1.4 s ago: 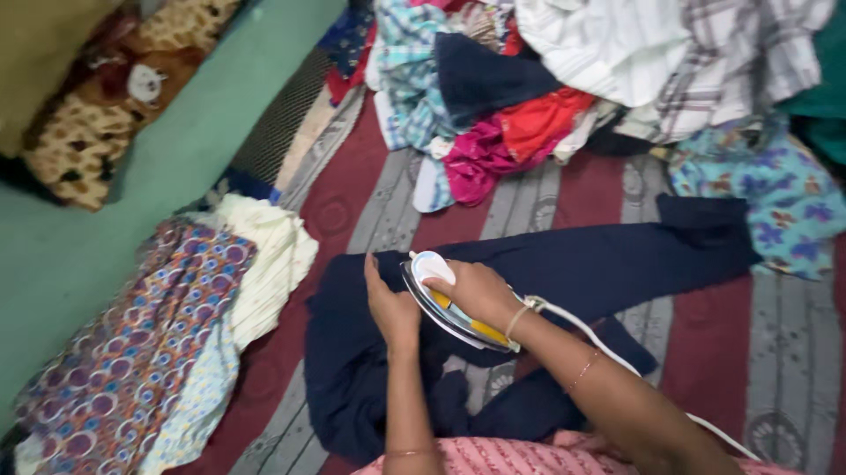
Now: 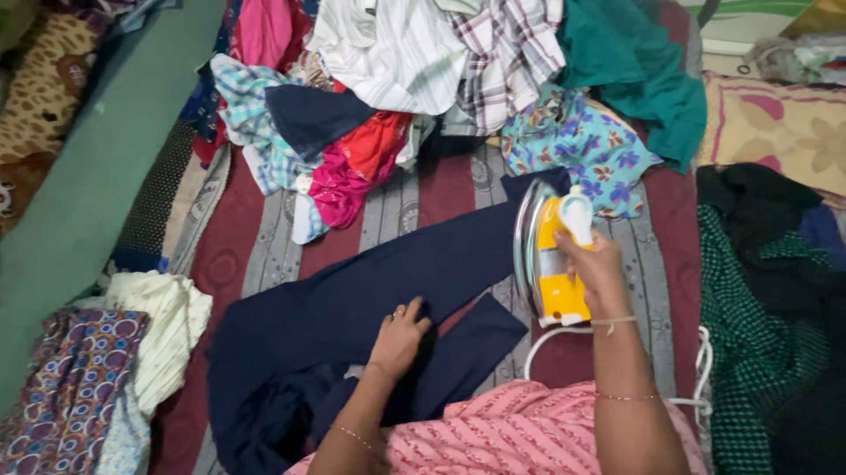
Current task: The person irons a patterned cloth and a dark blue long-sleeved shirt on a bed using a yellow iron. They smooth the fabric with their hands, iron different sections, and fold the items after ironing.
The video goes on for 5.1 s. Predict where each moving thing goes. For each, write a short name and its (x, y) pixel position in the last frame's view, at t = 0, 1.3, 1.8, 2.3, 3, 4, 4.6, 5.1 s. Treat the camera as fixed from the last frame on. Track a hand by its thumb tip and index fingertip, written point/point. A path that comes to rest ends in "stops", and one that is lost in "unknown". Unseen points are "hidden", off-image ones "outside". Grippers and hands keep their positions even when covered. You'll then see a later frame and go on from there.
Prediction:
yellow and white iron: (555, 257) (569, 183) (606, 254) (588, 234) stops
navy blue soft garment: (357, 310) (333, 315) (337, 311) (332, 312) (338, 320) (362, 303) (217, 232) (300, 293)
left hand: (419, 333)/(428, 324) (451, 380)/(433, 326) (455, 390)/(449, 332) (456, 383)/(449, 327) (460, 364)/(454, 327) (267, 325)/(254, 311) outside (98, 325)/(41, 294)
right hand: (556, 238)/(561, 235) (560, 206)/(566, 205) (585, 275)/(585, 265) (571, 262)/(575, 255) (650, 269)/(673, 238) (424, 361)/(414, 329) (317, 402)/(321, 321) (414, 309)/(396, 286)

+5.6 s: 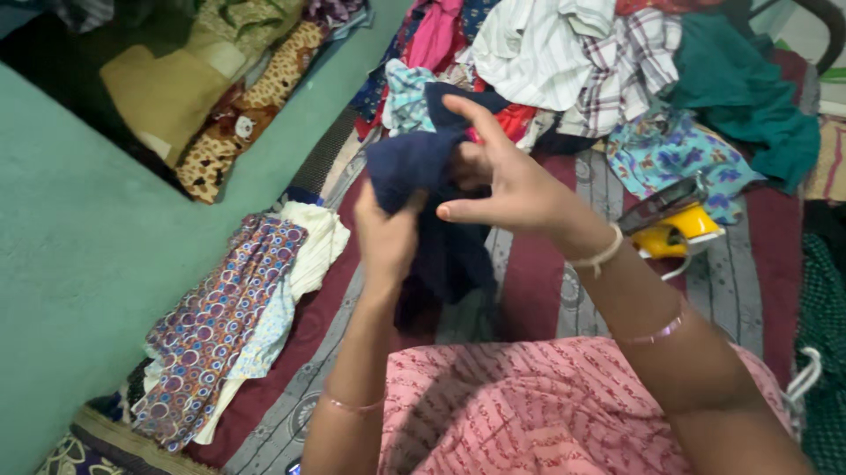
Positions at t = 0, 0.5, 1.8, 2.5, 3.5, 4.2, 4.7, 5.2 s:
navy blue soft garment: (430, 211) (193, 236) (177, 310) stops
white striped shirt: (535, 55) (535, 55) (516, 45) (528, 152) (493, 224) (459, 171) (500, 203) (512, 156)
white and maroon plaid shirt: (628, 73) (628, 73) (628, 73) (628, 73) (628, 73) (428, 110) (345, 203) (333, 199)
left hand: (423, 189)/(406, 157) (251, 232)/(127, 198) (470, 301)/(454, 269) (482, 258)/(473, 245) (455, 286)/(439, 251) (447, 229)/(386, 194) (312, 194)/(302, 176) (366, 227)/(371, 223)
right hand: (445, 220)/(448, 103) (218, 311)/(205, 304) (535, 125)/(529, 120) (500, 274)/(506, 254) (512, 198)/(500, 160) (444, 172)/(434, 159) (450, 204)/(436, 164) (486, 269)/(483, 186)

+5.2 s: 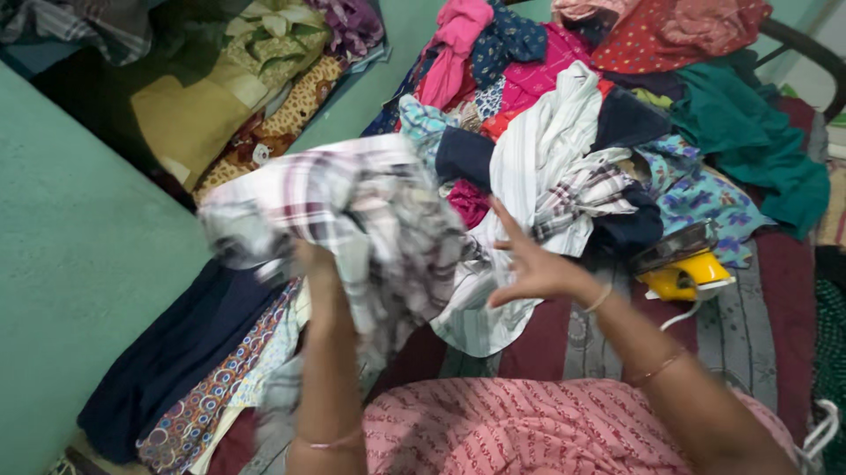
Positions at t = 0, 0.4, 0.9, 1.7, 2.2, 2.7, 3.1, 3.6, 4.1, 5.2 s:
white striped shirt: (522, 224) (522, 224) (522, 224) (505, 243) (430, 282) (410, 326) (414, 323) (412, 323) (408, 333) (401, 338)
white and maroon plaid shirt: (350, 231) (276, 248) (469, 56) (503, 76) stops
dark blue jeans: (621, 224) (621, 224) (621, 224) (621, 224) (621, 224) (566, 219) (564, 232) (579, 85) (610, 85) (610, 85)
left hand: (379, 259)/(384, 255) (305, 234)/(264, 190) (409, 225)/(392, 189) (490, 289)/(480, 266) (356, 238)/(360, 208) (473, 303)/(458, 271) (474, 366)/(466, 309) (474, 367)/(468, 318) (475, 374)/(466, 313) (472, 353)/(472, 311)
right hand: (494, 305)/(494, 224) (348, 277)/(327, 265) (533, 42)/outside (488, 350)/(486, 343) (475, 269)/(467, 266) (544, 275)/(526, 241) (565, 247)/(550, 231) (657, 51)/(647, 33) (535, 223)/(546, 191) (474, 241)/(492, 226)

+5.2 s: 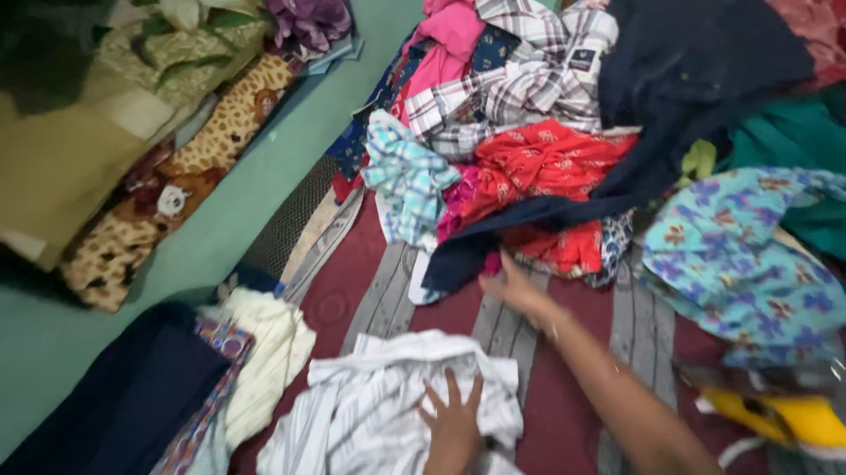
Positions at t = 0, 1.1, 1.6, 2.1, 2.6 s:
white striped shirt: (390, 409) outside outside outside (425, 417)
left hand: (480, 428)/(480, 372) outside outside outside outside/(205, 441)
right hand: (483, 281)/(504, 254) outside/(643, 415) (613, 446)/(591, 411) (674, 467)/(663, 425) (598, 134)/(572, 139)

